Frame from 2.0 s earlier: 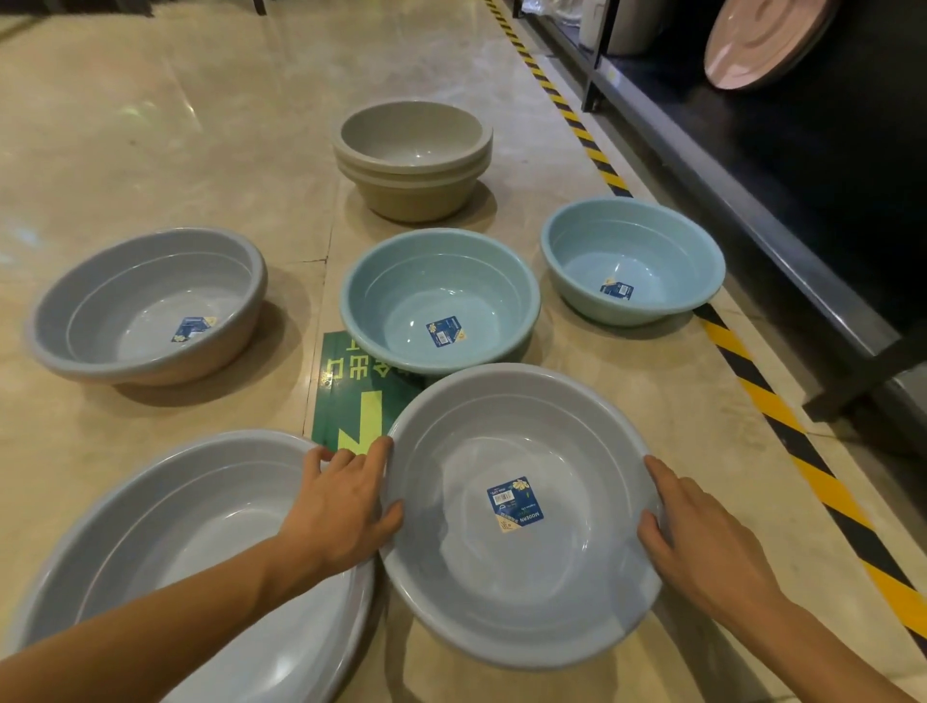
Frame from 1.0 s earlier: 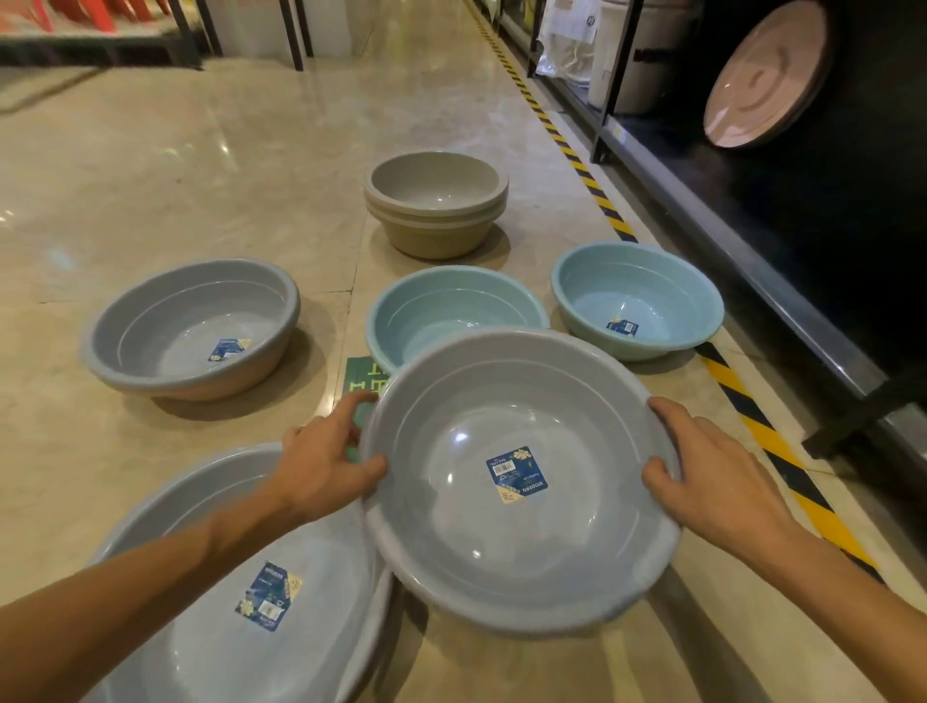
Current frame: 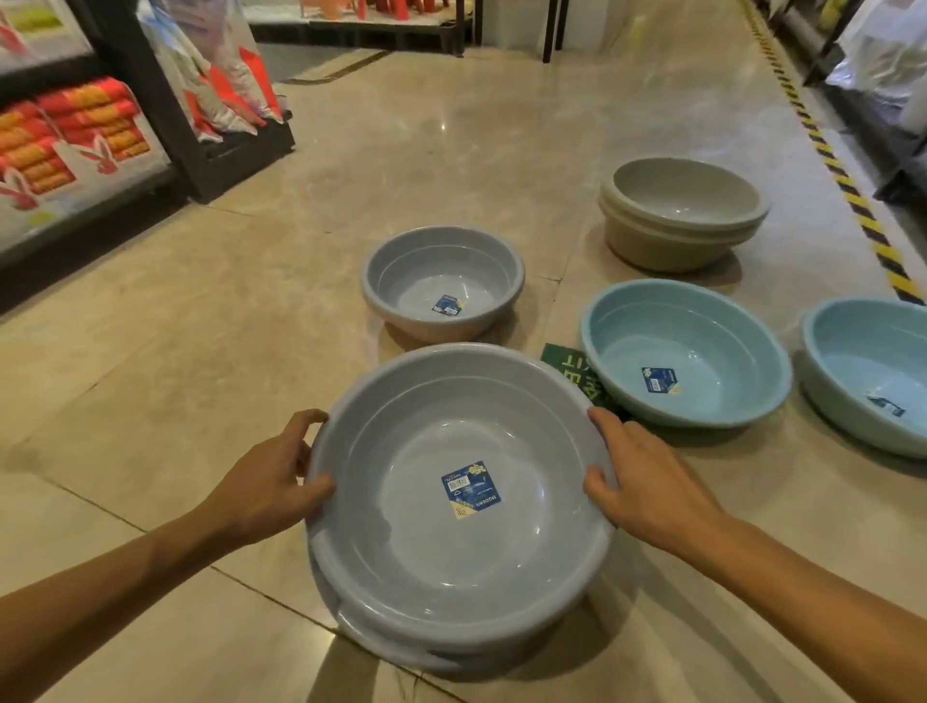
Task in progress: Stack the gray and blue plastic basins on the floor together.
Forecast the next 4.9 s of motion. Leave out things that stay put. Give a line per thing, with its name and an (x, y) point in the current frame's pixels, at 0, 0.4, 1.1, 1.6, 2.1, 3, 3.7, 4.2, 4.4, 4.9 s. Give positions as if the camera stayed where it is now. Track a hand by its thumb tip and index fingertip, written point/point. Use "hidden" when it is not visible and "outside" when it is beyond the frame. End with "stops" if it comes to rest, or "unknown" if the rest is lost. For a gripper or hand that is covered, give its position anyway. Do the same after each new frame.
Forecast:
gray plastic basin: (461, 496) (440, 527) (506, 410) (506, 410) (506, 410) (506, 410) (506, 410) (506, 410) (506, 410) hidden
blue plastic basin: (684, 355) (684, 355) (684, 355) (684, 355) (684, 355) (673, 346) (463, 351) (440, 482) (447, 502) (450, 522)
left hand: (339, 476)/(334, 412) (339, 510)/(325, 454) (447, 301)/(448, 293) (593, 209)/(588, 199) (624, 305)/(601, 290) (599, 319)/(589, 304) (290, 397)/(266, 372) (293, 561)/(278, 533) (318, 580)/(299, 556) (339, 591)/(310, 572)
right hand: (585, 459)/(590, 400) (551, 497)/(562, 438) (623, 329)/(630, 331) (758, 250)/(765, 247) (805, 328)/(810, 318) (764, 318)/(754, 296) (555, 263)/(535, 239) (519, 383)/(502, 364) (521, 405)/(506, 386) (519, 430)/(508, 402)

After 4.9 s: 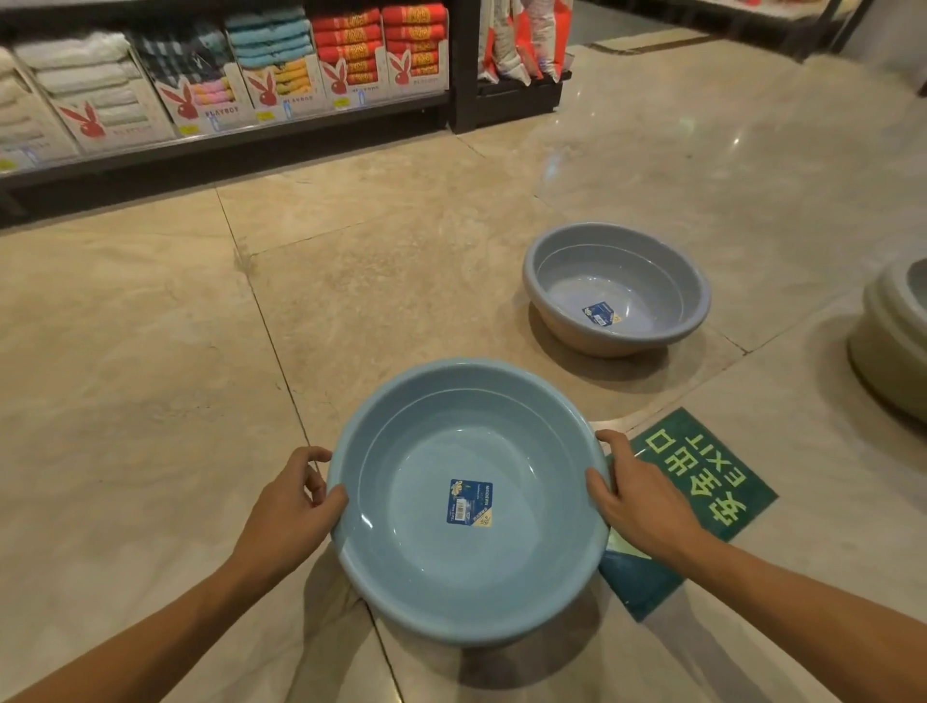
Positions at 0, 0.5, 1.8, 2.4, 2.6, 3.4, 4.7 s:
blue plastic basin: outside outside outside outside outside (799, 381) (473, 498)
left hand: (346, 482)/(337, 453) (466, 401)/(450, 378) outside outside outside (591, 310)/(583, 308) (340, 479)/(341, 474)
right hand: (582, 466)/(591, 434) (700, 433)/(704, 426) outside outside outside outside (592, 447)/(597, 444)

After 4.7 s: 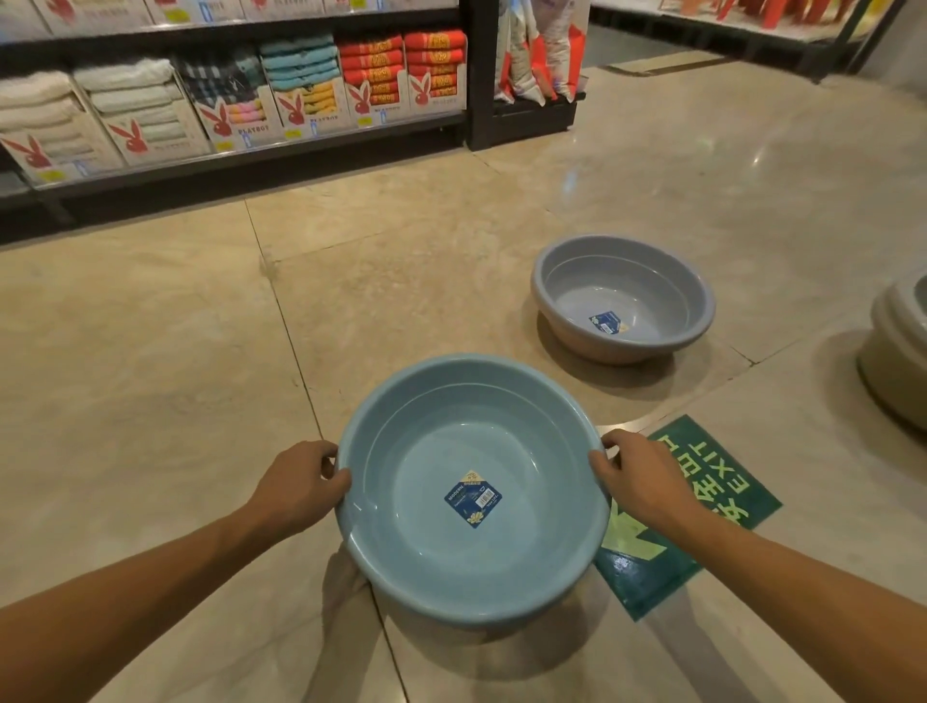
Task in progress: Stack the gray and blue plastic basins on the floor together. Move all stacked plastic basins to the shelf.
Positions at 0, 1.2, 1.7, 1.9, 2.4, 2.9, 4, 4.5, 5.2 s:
blue plastic basin: (472, 488) (473, 416) (564, 192) (641, 155) (652, 221) (636, 256) (623, 279) (641, 256) outside
left hand: (348, 466)/(349, 462) (348, 380)/(352, 378) (422, 143)/(426, 164) (501, 118)/(498, 139) (555, 197)/(548, 205) (556, 231)/(546, 238) (551, 256)/(540, 260) (566, 221)/(574, 233) outside
right hand: (589, 445)/(595, 443) (599, 382)/(600, 361) (737, 163)/(731, 161) (789, 133)/(778, 133) (757, 203)/(751, 201) (730, 248)/(728, 248) (711, 273)/(716, 271) (737, 258)/(733, 251) outside

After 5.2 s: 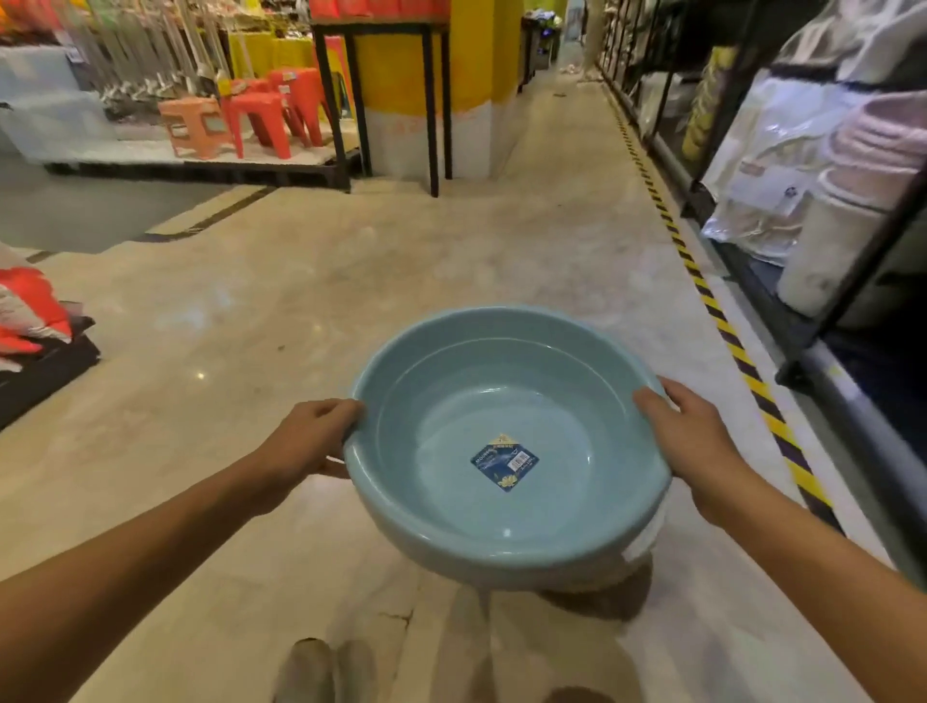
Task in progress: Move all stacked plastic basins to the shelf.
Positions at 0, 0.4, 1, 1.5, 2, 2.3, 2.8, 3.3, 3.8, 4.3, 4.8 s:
blue plastic basin: (508, 445) (579, 419) (574, 455) (565, 469) (564, 472) (563, 470) (562, 472) (591, 461) (790, 411) outside outside
stack of beige basins: (616, 568) (616, 568) (616, 568) (616, 568) (616, 568) (616, 568) (561, 513) (578, 494) (725, 437) (922, 469) outside
left hand: (356, 411)/(377, 433) (471, 378)/(477, 397) (485, 421)/(488, 430) (482, 433)/(486, 445) (479, 424)/(470, 428) (494, 411)/(473, 400) (494, 421)/(506, 427) (520, 397)/(531, 410) (702, 325)/(720, 309) outside outside
right hand: (639, 387)/(631, 371) (700, 411)/(701, 398) (677, 444)/(680, 434) (665, 466)/(661, 452) (675, 467)/(679, 468) (673, 470)/(687, 464) (664, 470)/(655, 457) (696, 469)/(689, 454) outside outside outside

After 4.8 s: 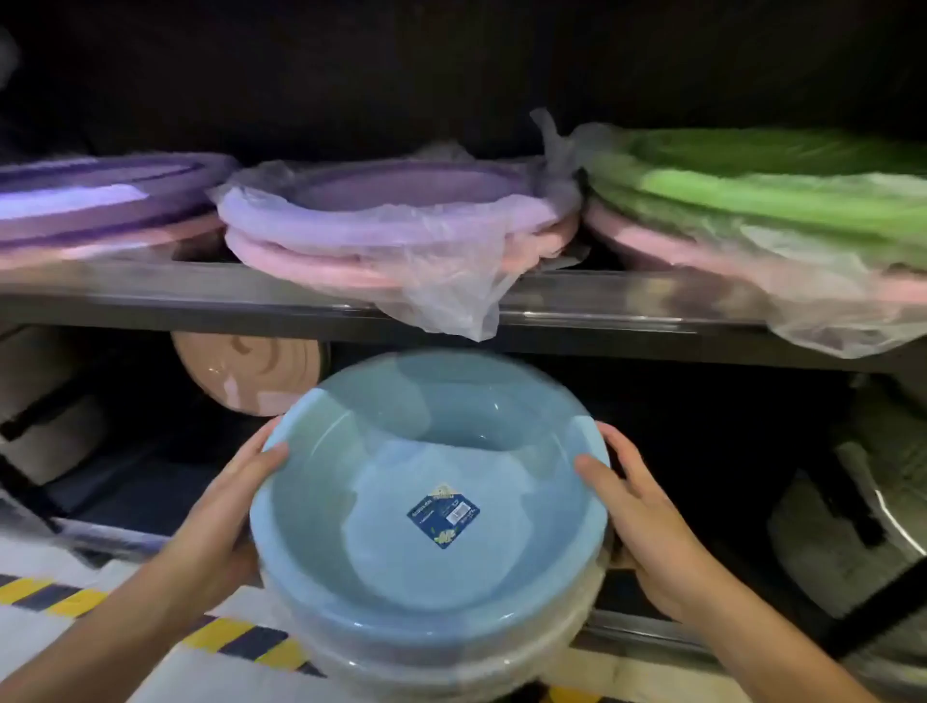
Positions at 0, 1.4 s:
blue plastic basin: (430, 500) (475, 450)
stack of beige basins: (435, 677) (469, 563)
left hand: (294, 442)/(313, 411) (389, 422)/(392, 402)

